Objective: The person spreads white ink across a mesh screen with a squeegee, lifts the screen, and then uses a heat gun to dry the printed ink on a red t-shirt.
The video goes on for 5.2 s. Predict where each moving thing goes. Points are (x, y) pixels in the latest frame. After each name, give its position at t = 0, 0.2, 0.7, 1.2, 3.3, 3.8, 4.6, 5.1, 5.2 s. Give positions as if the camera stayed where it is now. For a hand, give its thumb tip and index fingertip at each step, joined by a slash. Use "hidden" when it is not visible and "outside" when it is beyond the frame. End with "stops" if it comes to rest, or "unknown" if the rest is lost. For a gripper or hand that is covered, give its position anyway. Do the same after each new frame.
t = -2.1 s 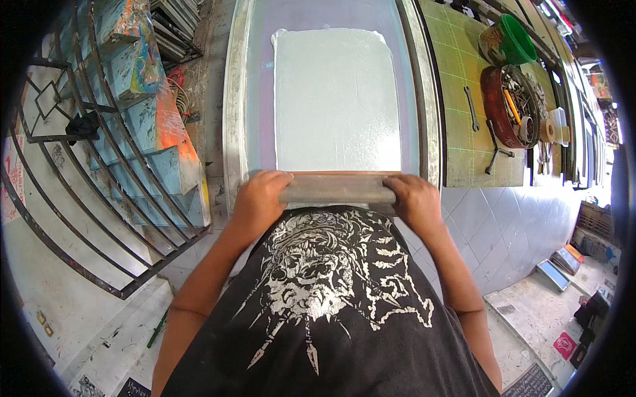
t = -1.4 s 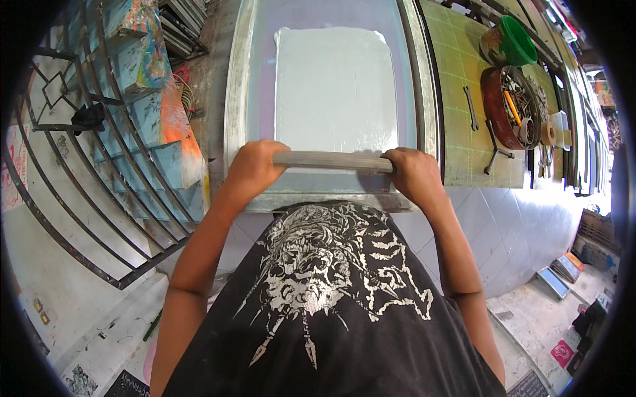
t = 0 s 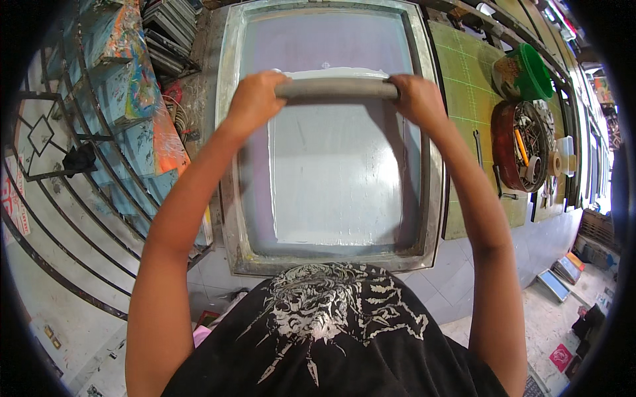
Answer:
wooden squeegee with orange blade: (338, 89) (335, 65) (340, 260) (337, 259) (336, 258) (336, 252) (340, 82) (339, 256) (339, 242)
left hand: (285, 97)/(286, 82) (285, 70)/(278, 62) (285, 271)/(293, 252) (282, 270)/(292, 254) (279, 266)/(289, 252) (282, 262)/(291, 245) (286, 95)/(285, 82) (283, 265)/(297, 249) (282, 251)/(296, 235)
right hand: (394, 96)/(391, 84) (393, 71)/(396, 60) (399, 262)/(392, 253) (393, 260)/(387, 251) (393, 257)/(387, 249) (392, 255)/(388, 243) (398, 96)/(406, 84) (393, 259)/(390, 247) (391, 248)/(391, 232)

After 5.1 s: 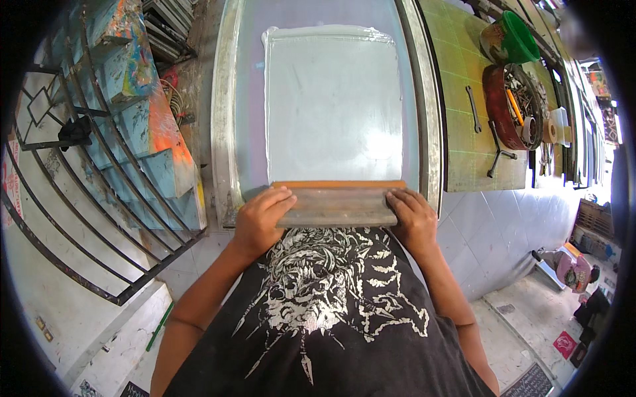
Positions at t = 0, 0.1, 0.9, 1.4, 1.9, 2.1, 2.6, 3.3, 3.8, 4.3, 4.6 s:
wooden squeegee with orange blade: (338, 204) (337, 190) (331, 35) (338, 209) (337, 205) (338, 171) (338, 45) (331, 28) (345, 184) (343, 167) (341, 201)
left hand: (277, 217)/(292, 196) (276, 201)/(291, 181) (275, 50)/(277, 37) (285, 220)/(292, 201) (282, 217)/(295, 196) (282, 180)/(297, 163) (288, 53)/(294, 38) (282, 39)/(280, 30) (297, 193)/(291, 179) (284, 184)/(295, 162) (285, 209)/(298, 191)
right hand: (396, 210)/(392, 194) (392, 199)/(392, 179) (393, 50)/(402, 41) (392, 214)/(389, 199) (393, 209)/(387, 195) (391, 181)/(389, 161) (384, 54)/(383, 41) (379, 43)/(389, 32) (391, 191)/(398, 177) (404, 174)/(397, 164) (395, 203)/(394, 192)

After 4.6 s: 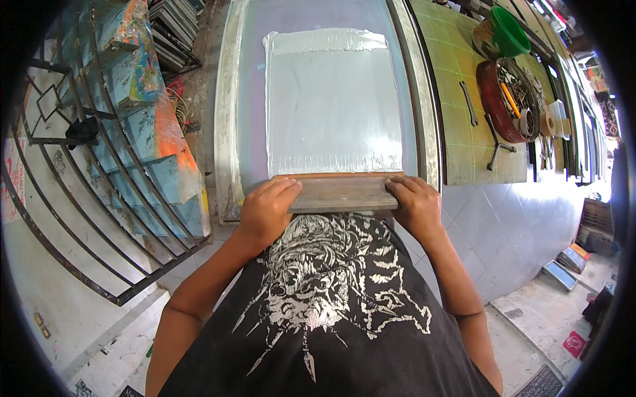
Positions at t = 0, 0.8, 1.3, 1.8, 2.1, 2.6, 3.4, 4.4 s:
wooden squeegee with orange blade: (340, 193) (337, 37) (337, 59) (339, 89) (338, 209) (339, 175) (335, 58) (341, 193)
left hand: (285, 202)/(298, 183) (293, 49)/(295, 39) (289, 65)/(295, 51) (274, 106)/(285, 85) (281, 222)/(294, 199) (281, 193)/(295, 170) (285, 68)/(295, 50) (281, 202)/(294, 180)
right hand: (394, 195)/(392, 184) (378, 48)/(382, 38) (386, 63)/(383, 54) (403, 97)/(399, 88) (397, 215)/(390, 202) (398, 185)/(393, 172) (385, 68)/(380, 54) (403, 195)/(396, 181)

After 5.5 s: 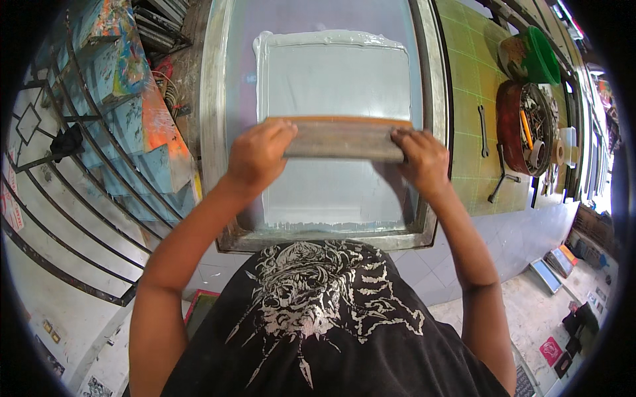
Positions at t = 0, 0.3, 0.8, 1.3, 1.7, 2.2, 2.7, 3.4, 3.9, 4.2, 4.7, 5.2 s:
wooden squeegee with orange blade: (342, 139) (344, 45) (350, 56) (338, 237) (344, 213) (344, 137) (341, 28) (337, 229) (338, 223) (340, 222) (341, 217) (341, 210)
left hand: (277, 150)/(294, 128) (287, 50)/(290, 33) (280, 68)/(286, 49) (282, 251)/(295, 237) (283, 231)/(297, 215) (277, 152)/(293, 129) (291, 37)/(287, 23) (281, 245)/(295, 231) (292, 245)/(301, 230) (301, 249)/(303, 232) (308, 250)/(304, 227) (220, 201)/(215, 193)
right hand: (395, 157)/(397, 134) (394, 57)/(398, 42) (414, 74)/(420, 60) (394, 242)/(390, 236) (401, 223)/(398, 215) (399, 153)/(398, 134) (389, 41)/(398, 26) (394, 234)/(390, 228) (388, 234)/(386, 229) (382, 241)/(385, 230) (373, 246)/(385, 226) (433, 208)/(441, 199)

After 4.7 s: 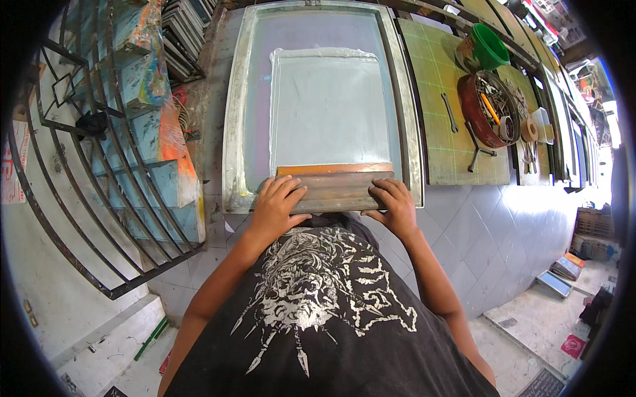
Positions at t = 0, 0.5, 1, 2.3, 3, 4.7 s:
wooden squeegee with orange blade: (336, 188) (336, 187) (336, 187) (350, 222) (428, 341) (419, 340)
metal-framed mesh printing screen: (326, 100) (325, 101) (324, 99) (339, 102) (493, 286) (500, 284)
left hand: (307, 217)/(303, 190) (231, 177)/(226, 174) (229, 171)/(231, 172) (229, 203)/(229, 198) (406, 308)/(395, 291) (442, 255)/(433, 237)
right hand: (367, 213)/(375, 189) (418, 180)/(424, 176) (423, 167)/(420, 173) (450, 215)/(440, 219) (462, 367)/(457, 358) (428, 387)/(424, 378)

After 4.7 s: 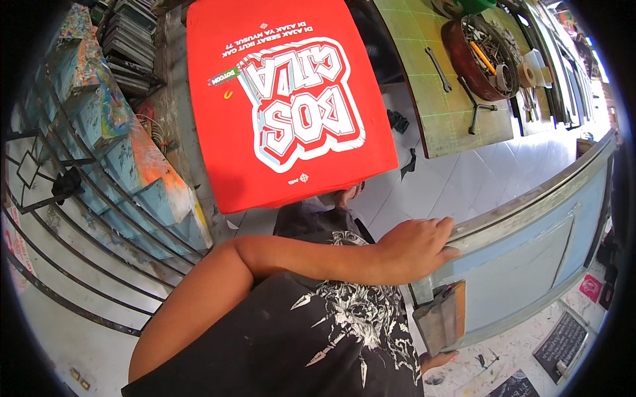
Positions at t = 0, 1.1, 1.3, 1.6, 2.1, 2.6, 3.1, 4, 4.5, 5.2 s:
wooden squeegee with orange blade: (441, 316) (467, 298) (469, 298) (475, 298) (477, 294) (476, 293) (465, 295) (383, 224) (295, 216) (269, 258)
metal-framed mesh printing screen: (517, 263) (527, 235) (534, 242) (539, 241) (540, 234) (540, 233) (534, 232) (472, 115) (277, 77) (182, 182)
left hand: (454, 255)/(442, 233) (475, 228)/(465, 202) (481, 231)/(467, 205) (491, 233)/(474, 204) (492, 231)/(474, 202) (493, 229)/(474, 199) (468, 224)/(453, 196) (241, 128)/(259, 117) (139, 201)/(152, 183) (161, 301)/(165, 287)
right hand: (457, 353)/(452, 343) (494, 327)/(486, 318) (495, 326)/(488, 320) (502, 325)/(492, 320) (502, 321)/(493, 314) (503, 319)/(494, 313) (496, 323)/(489, 316) (492, 281)/(483, 255) (461, 234)/(438, 208) (395, 206)/(370, 196)

